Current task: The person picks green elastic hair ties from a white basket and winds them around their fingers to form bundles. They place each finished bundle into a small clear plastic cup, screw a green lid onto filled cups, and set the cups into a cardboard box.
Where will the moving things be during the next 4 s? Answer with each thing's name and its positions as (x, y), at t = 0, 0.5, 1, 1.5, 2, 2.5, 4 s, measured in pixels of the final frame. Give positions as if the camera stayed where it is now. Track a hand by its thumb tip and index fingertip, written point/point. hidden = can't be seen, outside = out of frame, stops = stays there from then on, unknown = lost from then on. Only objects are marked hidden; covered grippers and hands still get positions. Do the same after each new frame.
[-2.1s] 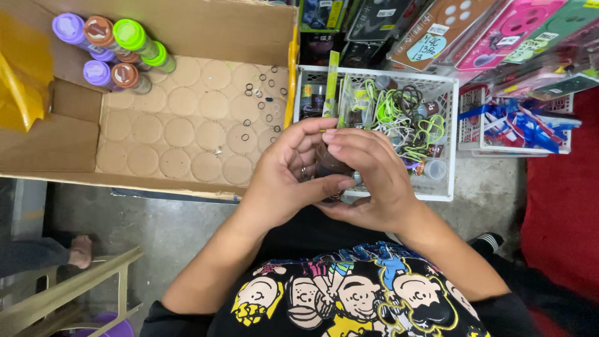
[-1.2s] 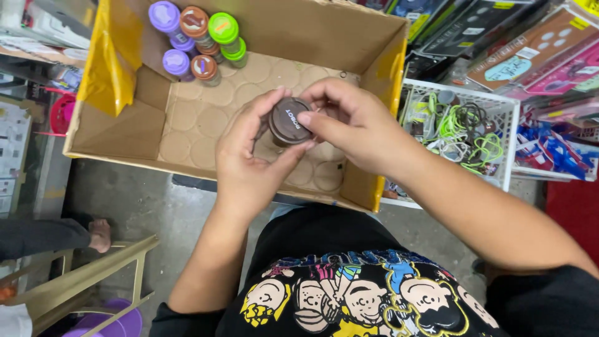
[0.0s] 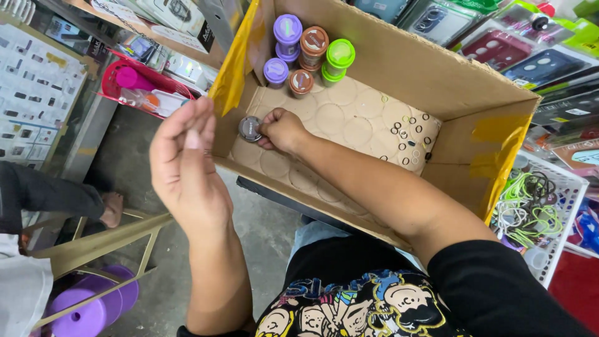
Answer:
small clear cup with dark brown lid: (251, 128) (245, 125) (267, 135) (297, 147) stops
left hand: (192, 135)/(187, 108) (215, 132)/(210, 107) (347, 155)/(348, 128) outside (598, 272)/(597, 254) (570, 267)/(568, 250) (588, 265)/outside
right hand: (257, 126)/(262, 125) (250, 121)/(260, 122) (347, 139)/(339, 140) outside (523, 222)/(527, 218) (500, 182)/(513, 172) outside

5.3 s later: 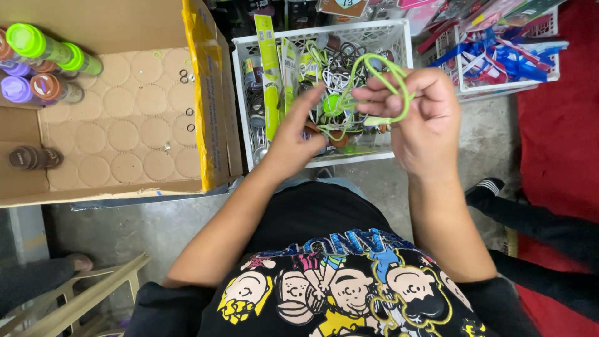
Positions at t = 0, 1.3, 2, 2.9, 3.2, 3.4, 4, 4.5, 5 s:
light green cord: (379, 92) (329, 104) (351, 93) (306, 100) (326, 94) (328, 91) (290, 80) (275, 88) (284, 81)
left hand: (322, 137)/(321, 87) (301, 92)/(308, 79) (347, 137)/(340, 131) (290, 91)/(308, 87) (311, 110)/(320, 109) (327, 131)/(333, 133) (302, 106)/(319, 98) (289, 95)/(311, 93) (304, 106)/(315, 79)
right hand: (393, 98)/(399, 93) (333, 150)/(329, 142) (364, 112)/(358, 103) (336, 140)/(333, 141) (360, 116)/(356, 119) (361, 100)/(356, 103) (324, 141)/(316, 124) (318, 146)/(318, 133) (330, 144)/(321, 128)

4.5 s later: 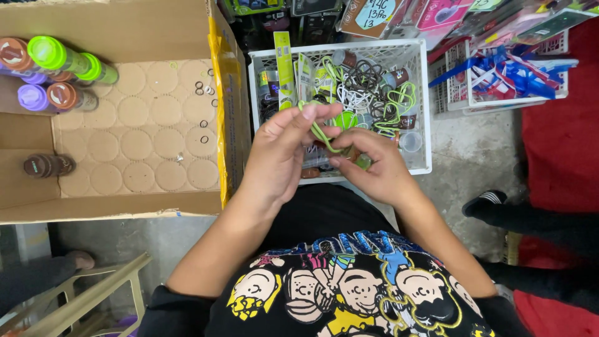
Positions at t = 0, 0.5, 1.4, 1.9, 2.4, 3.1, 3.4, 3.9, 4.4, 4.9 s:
light green cord: (323, 136) (327, 131) (323, 121) (321, 119) (346, 127) (313, 106) (311, 111) (311, 114) (330, 121) (331, 124)
left hand: (308, 112)/(330, 109) (324, 123)/(334, 96) (333, 136)/(334, 95) (331, 127)/(341, 96) (332, 146)/(335, 146) (308, 97)/(303, 63) (293, 94)/(298, 73) (308, 102)/(314, 81) (349, 136)/(365, 118) (343, 130)/(357, 113)
right hand: (333, 160)/(334, 147) (345, 158)/(336, 143) (355, 150)/(350, 143) (325, 164)/(317, 150) (377, 98)/(366, 81) (352, 173)/(345, 151) (338, 176)/(330, 156) (385, 124)/(364, 118) (333, 145)/(334, 122) (328, 142)/(321, 127)

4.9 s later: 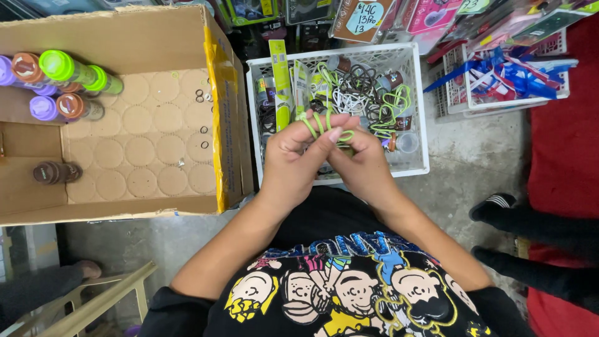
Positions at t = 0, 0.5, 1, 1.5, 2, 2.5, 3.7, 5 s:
light green cord: (324, 129) (317, 133) (335, 142) (320, 118) (317, 112) (320, 103) (309, 112) (301, 127)
left hand: (335, 134)/(348, 118) (306, 123)/(326, 109) (337, 155)/(357, 155) (338, 162)/(331, 164) (314, 126)/(324, 82) (304, 112)/(320, 69) (308, 137)/(298, 72) (306, 117)/(312, 88)
right hand: (322, 147)/(315, 133) (349, 141)/(342, 133) (352, 146)/(349, 135) (357, 150)/(358, 98) (354, 152)/(355, 149) (375, 127)/(373, 91) (343, 149)/(338, 140) (301, 169)/(303, 150)

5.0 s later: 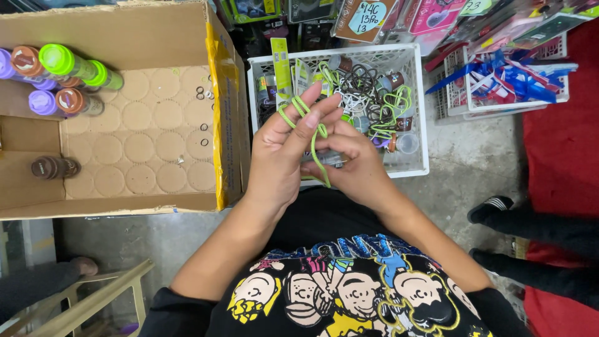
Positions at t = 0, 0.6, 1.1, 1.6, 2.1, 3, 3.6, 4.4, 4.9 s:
light green cord: (307, 126) (316, 126) (312, 126) (311, 124) (336, 127) (318, 132) (306, 123) (318, 125) (341, 138)
left hand: (314, 117)/(319, 87) (317, 115)/(319, 81) (303, 107)/(308, 74) (309, 113)/(312, 80) (340, 130)/(351, 120) (319, 118)/(336, 112) (305, 111)/(320, 102) (306, 112)/(325, 106) (348, 160)/(359, 156)
right hand: (306, 169)/(309, 150) (348, 135)/(338, 137) (369, 128)/(360, 106) (344, 143)/(339, 131) (359, 131)/(360, 135) (328, 152)/(345, 140) (321, 177)/(316, 169) (344, 149)/(337, 135) (371, 114)/(360, 96)

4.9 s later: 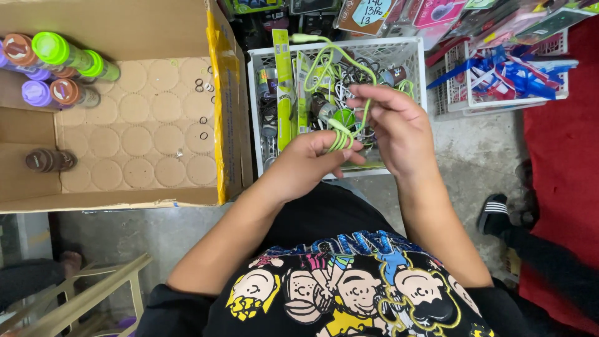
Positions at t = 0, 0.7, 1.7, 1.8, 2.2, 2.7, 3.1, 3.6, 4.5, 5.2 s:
light green cord: (343, 131) (326, 101) (325, 121) (334, 129) (342, 137) (294, 87) (283, 92) (339, 138) (330, 127) (342, 140)
left hand: (350, 154)/(361, 150) (316, 120)/(303, 63) (328, 117)/(347, 114) (341, 137)/(357, 135) (339, 158)/(346, 152) (315, 111)/(290, 61) (277, 86)/(281, 62) (348, 158)/(358, 148) (348, 142)/(354, 135) (348, 149)/(361, 146)
right hand: (374, 107)/(363, 88) (374, 131)/(363, 122) (356, 126)/(351, 110) (368, 117)/(366, 100) (376, 111)/(368, 85) (406, 192)/(398, 188) (376, 164)/(369, 146) (368, 124)/(372, 117) (364, 139)/(362, 117) (338, 177)/(333, 122)

